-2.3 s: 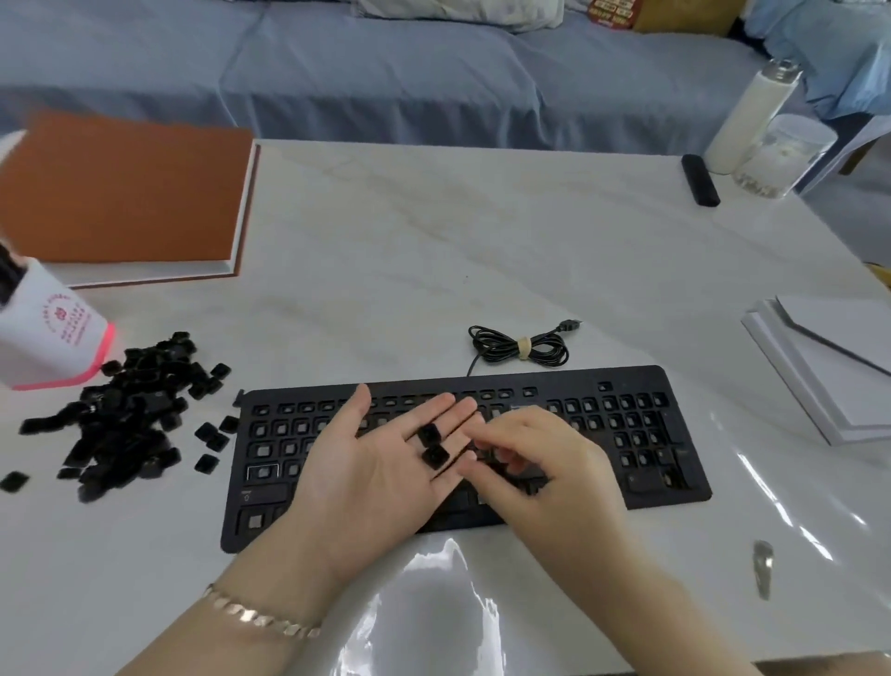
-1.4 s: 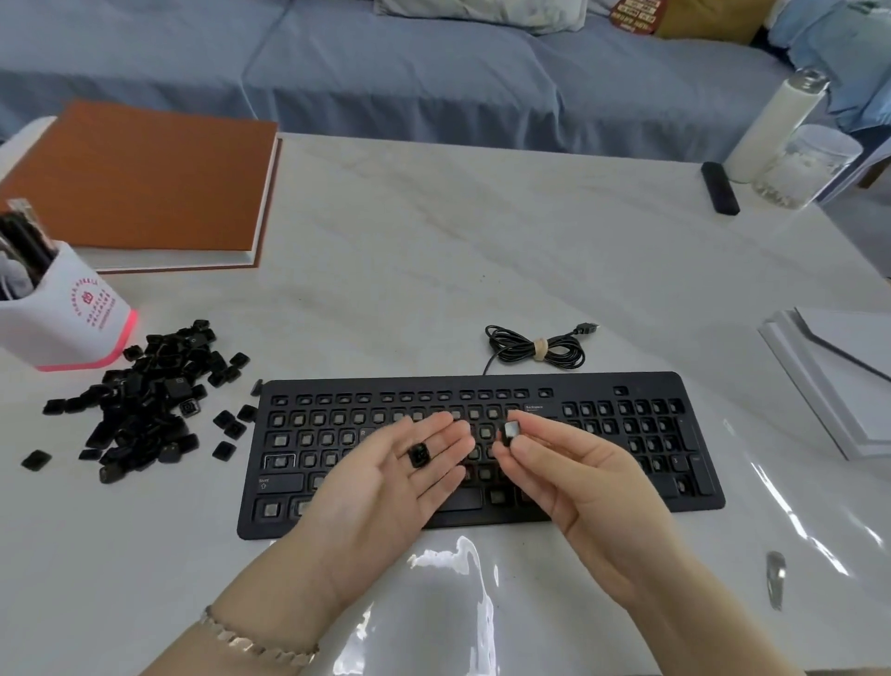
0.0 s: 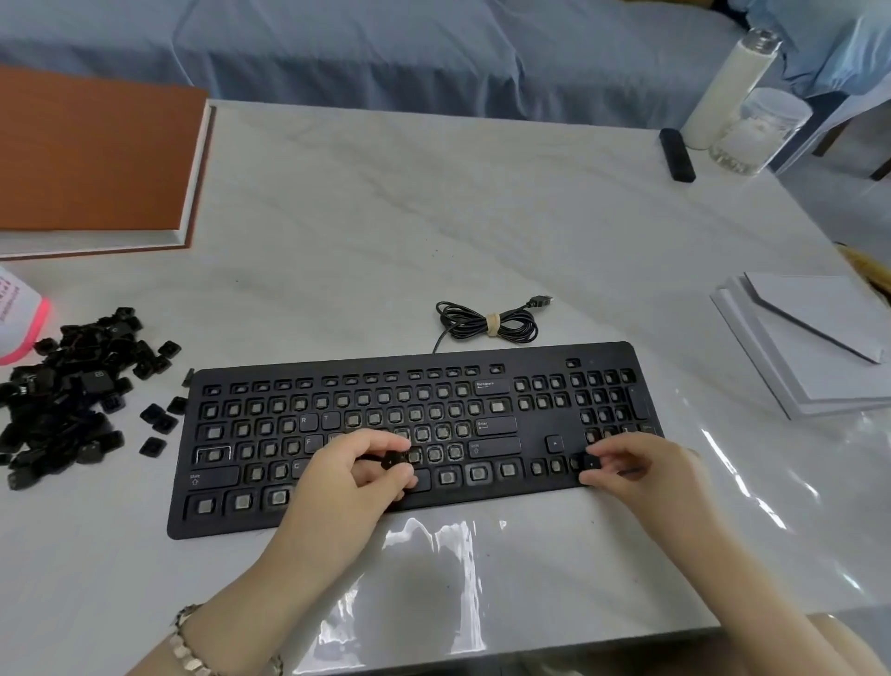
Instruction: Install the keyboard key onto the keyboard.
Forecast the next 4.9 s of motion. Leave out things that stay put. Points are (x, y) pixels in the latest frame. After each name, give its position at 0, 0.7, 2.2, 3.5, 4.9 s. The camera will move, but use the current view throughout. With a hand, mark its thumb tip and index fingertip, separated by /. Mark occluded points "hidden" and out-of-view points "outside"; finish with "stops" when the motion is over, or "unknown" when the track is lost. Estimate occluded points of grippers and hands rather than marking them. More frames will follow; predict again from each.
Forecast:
black keycap: (394, 459) (423, 462) (577, 466) hidden (535, 468)
left hand: (408, 461)/(416, 443) (436, 476)/(445, 450) (419, 449)/(413, 403) (393, 450)/(384, 405) (90, 482)/(97, 452)
right hand: (576, 479)/(585, 458) (565, 479)/(574, 460) (558, 475)/(569, 451) (528, 489)/(534, 459) (171, 438)/(162, 421)

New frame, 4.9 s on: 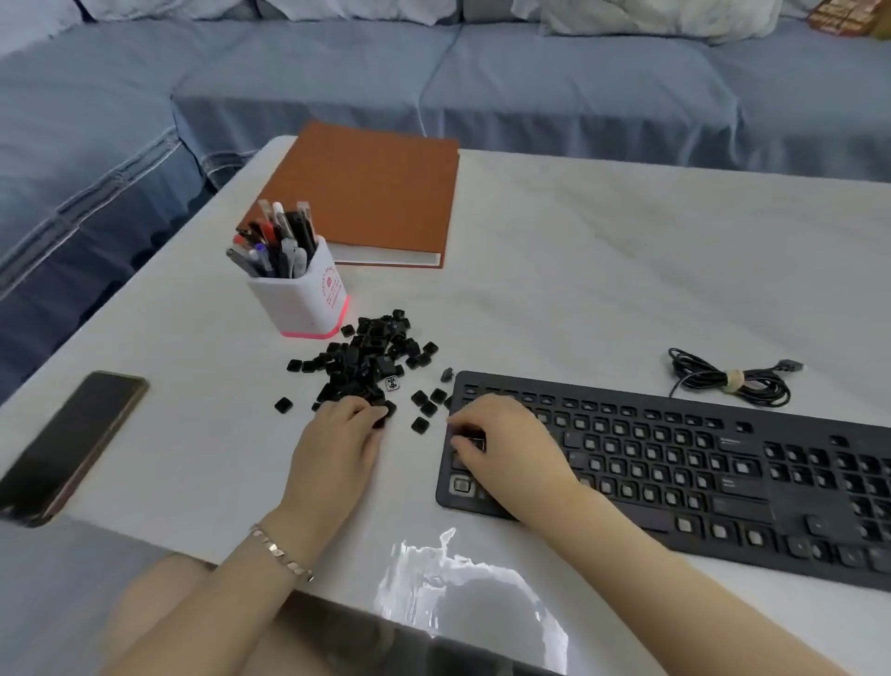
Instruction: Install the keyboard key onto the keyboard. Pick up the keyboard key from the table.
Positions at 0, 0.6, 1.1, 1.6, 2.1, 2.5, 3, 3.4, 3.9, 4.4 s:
black keycap: hidden (363, 410) (336, 428) (360, 435) (439, 438) (496, 452) (498, 455) (476, 441) stops
black keycap: hidden hidden hidden (435, 410) (536, 444) (588, 483) (627, 491) (576, 428) (546, 415) (544, 415)
left hand: (374, 441)/(382, 419) (356, 418)/(358, 417) (349, 438)/(334, 412) (377, 444)/(357, 411) (451, 451)/(450, 424) (499, 464)/(511, 437) (499, 466)/(516, 441) (482, 448)/(483, 430) stops
right hand: (459, 423)/(446, 407) (461, 510)/(441, 473) (447, 429)/(425, 426) (438, 409)/(423, 396) (542, 446)/(522, 425) (590, 477)/(565, 461) (618, 497)/(617, 474) (571, 433)/(568, 418) (539, 410)/(536, 396) (540, 414)/(538, 403)

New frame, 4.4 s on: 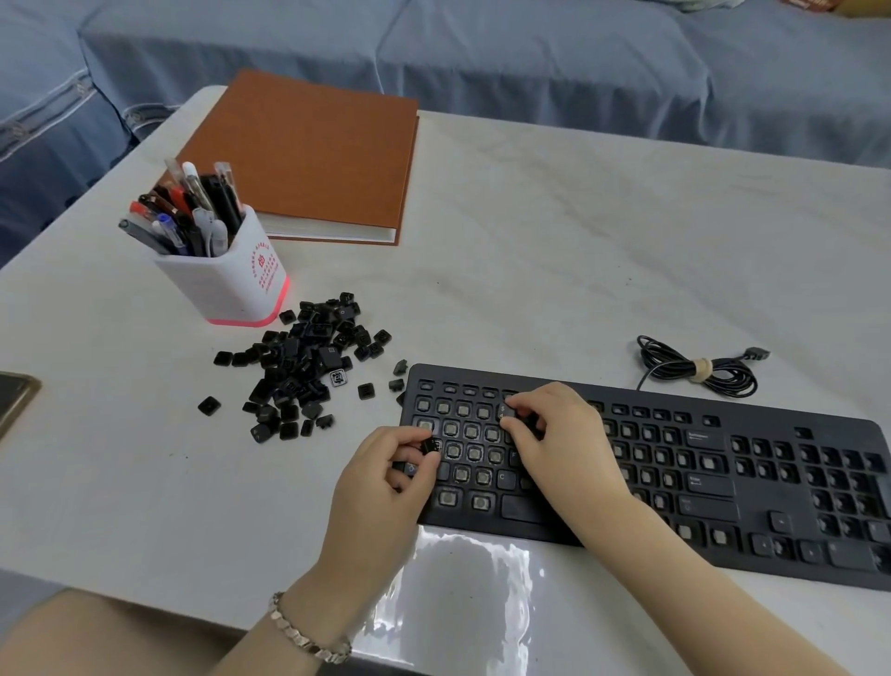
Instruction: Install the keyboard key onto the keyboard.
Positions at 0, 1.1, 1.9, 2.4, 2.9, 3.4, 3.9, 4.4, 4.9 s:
black keycap: (430, 446) (424, 440) (590, 481) (694, 456) (711, 433) (673, 433) (671, 435) hidden hidden
left hand: (433, 452)/(438, 435) (427, 453)/(428, 429) (601, 499)/(609, 473) (549, 471)/(554, 446) (542, 467)/(540, 435) (537, 472)/(539, 433) stops
right hand: (503, 412)/(500, 398) (500, 445)/(512, 417) (584, 488)/(585, 480) (689, 453)/(677, 439) (697, 434)/(702, 418) (661, 433)/(660, 413) (663, 454)/(671, 429) (658, 462)/(668, 426) (686, 441)/(668, 421)

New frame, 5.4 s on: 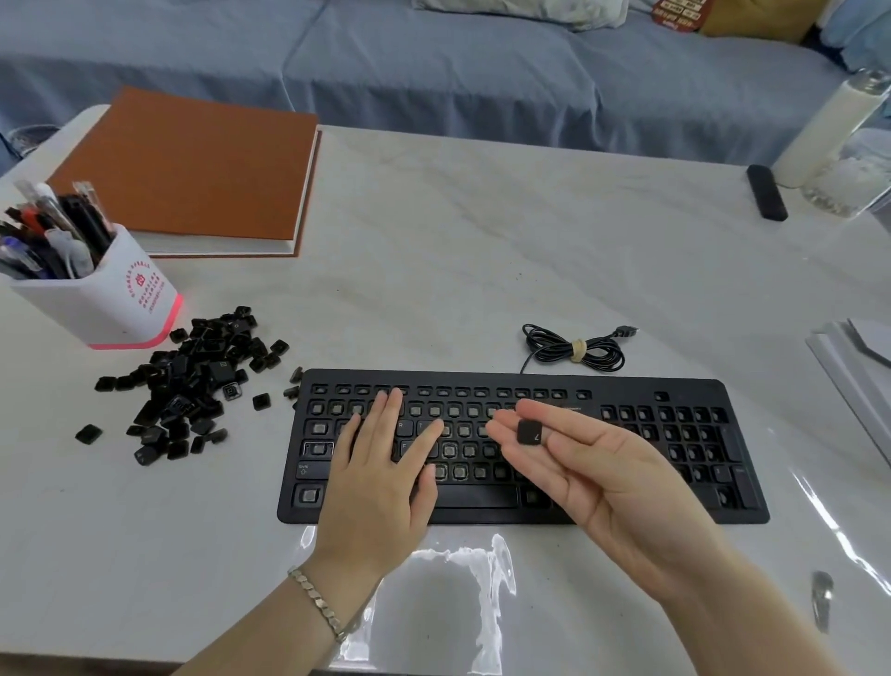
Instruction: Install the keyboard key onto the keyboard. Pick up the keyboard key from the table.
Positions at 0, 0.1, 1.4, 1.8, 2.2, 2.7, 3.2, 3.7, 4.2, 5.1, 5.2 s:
black keycap: (529, 432) (531, 440) (710, 431) (677, 429) (670, 429) (673, 429) hidden hidden hidden hidden hidden
black keycap: hidden hidden hidden hidden hidden hidden hidden (187, 457) (174, 460) (270, 428) (278, 432)
black keycap: hidden hidden hidden hidden hidden hidden hidden (290, 408) (252, 402) (359, 422) (362, 422)
left hand: (425, 461)/(436, 422) (425, 461)/(436, 422) (530, 457)/(518, 418) (529, 457)/(518, 418) (529, 456)/(519, 418) (530, 458)/(521, 419) (300, 444)/(305, 409) (203, 450)/(205, 450) (182, 452)/(192, 446) (257, 424)/(280, 407) (265, 427)/(288, 410)
right hand: (536, 437)/(507, 408) (533, 446)/(509, 416) (689, 440)/(697, 419) (665, 442)/(665, 420) (671, 437)/(659, 418) (674, 445)/(664, 431) (417, 437)/(399, 426) (280, 404)/(269, 389) (266, 390)/(250, 389) (358, 435)/(350, 412) (358, 439)/(354, 414)

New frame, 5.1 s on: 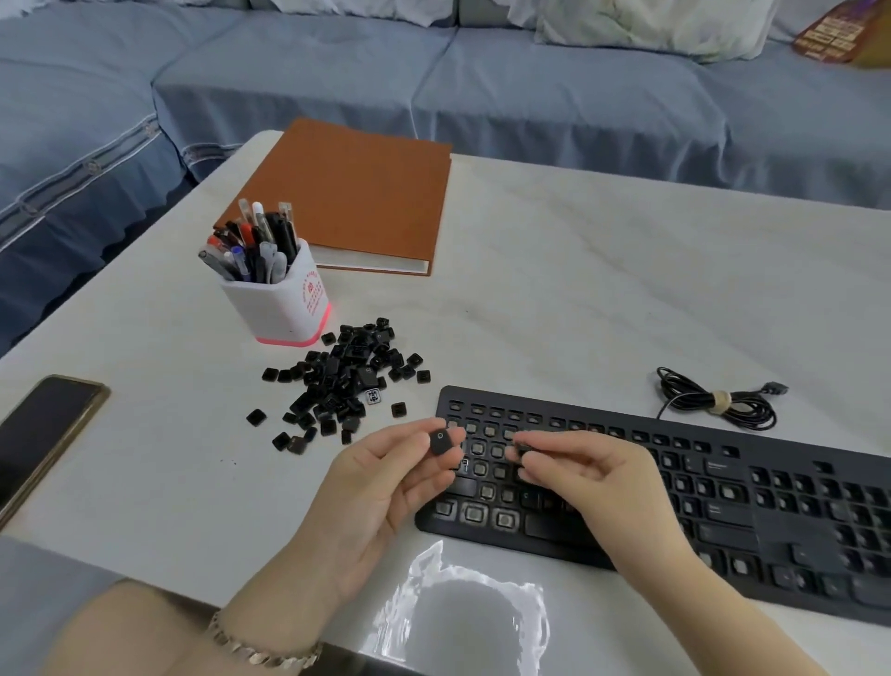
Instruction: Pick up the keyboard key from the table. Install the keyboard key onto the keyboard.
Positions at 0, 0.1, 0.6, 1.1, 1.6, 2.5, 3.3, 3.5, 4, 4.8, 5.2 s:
black keycap: (440, 442) (449, 447) (476, 466) (475, 469) (482, 449) (489, 447) (498, 446) (500, 447) hidden hidden hidden
black keycap: (522, 449) (526, 450) (556, 463) (600, 500) (611, 496) (611, 500) (611, 499) (610, 500) (609, 497) (669, 500) (648, 497)
left hand: (428, 436)/(451, 423) (433, 440)/(455, 427) (447, 460)/(465, 439) (465, 477)/(461, 452) (481, 451)/(486, 435) (478, 452)/(479, 432) (482, 448)/(480, 430) (483, 448)/(486, 433) (480, 448)/(482, 439) (500, 475)/(493, 436) (500, 476)/(495, 435)
right hand: (519, 461)/(516, 439) (519, 465)/(521, 441) (546, 486)/(560, 429) (584, 511)/(591, 486) (597, 509)/(605, 488) (596, 511)/(602, 488) (596, 512)/(602, 489) (597, 513)/(602, 490) (594, 509)/(601, 489) (653, 508)/(649, 487) (639, 502)/(634, 482)

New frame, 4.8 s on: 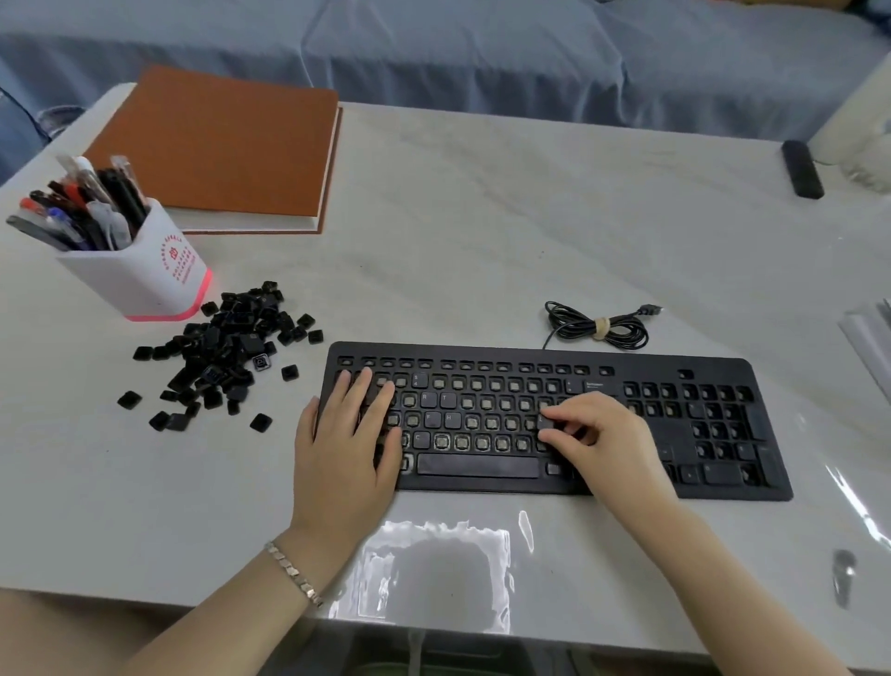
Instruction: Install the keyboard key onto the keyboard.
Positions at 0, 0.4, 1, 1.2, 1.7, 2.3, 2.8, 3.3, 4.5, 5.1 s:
black keycap: (551, 422) (534, 422) (532, 420) (531, 420) hidden hidden hidden hidden (551, 419) (551, 419)
black keycap: hidden hidden hidden hidden hidden (333, 383) (302, 371) (345, 363) (712, 390) (669, 391)
black keyboard: (546, 420) (546, 420) (546, 420) (546, 420) (546, 420) (562, 431) (560, 424) (562, 416) stops
left hand: (390, 423)/(386, 386) (391, 424)/(388, 385) (391, 426)/(388, 389) (391, 427)/(389, 391) (395, 426)/(348, 369) (305, 393)/(310, 352) (304, 372)/(303, 343) (334, 361)/(356, 361) (499, 398)/(485, 377) (492, 410)/(487, 375)
right hand: (538, 432)/(534, 413) (527, 428)/(522, 411) (542, 437)/(531, 412) (540, 434)/(530, 412) (512, 412)/(518, 386) (478, 369)/(496, 359) (478, 353)/(491, 355) (449, 350)/(443, 333) (695, 400)/(697, 378) (663, 393)/(653, 376)

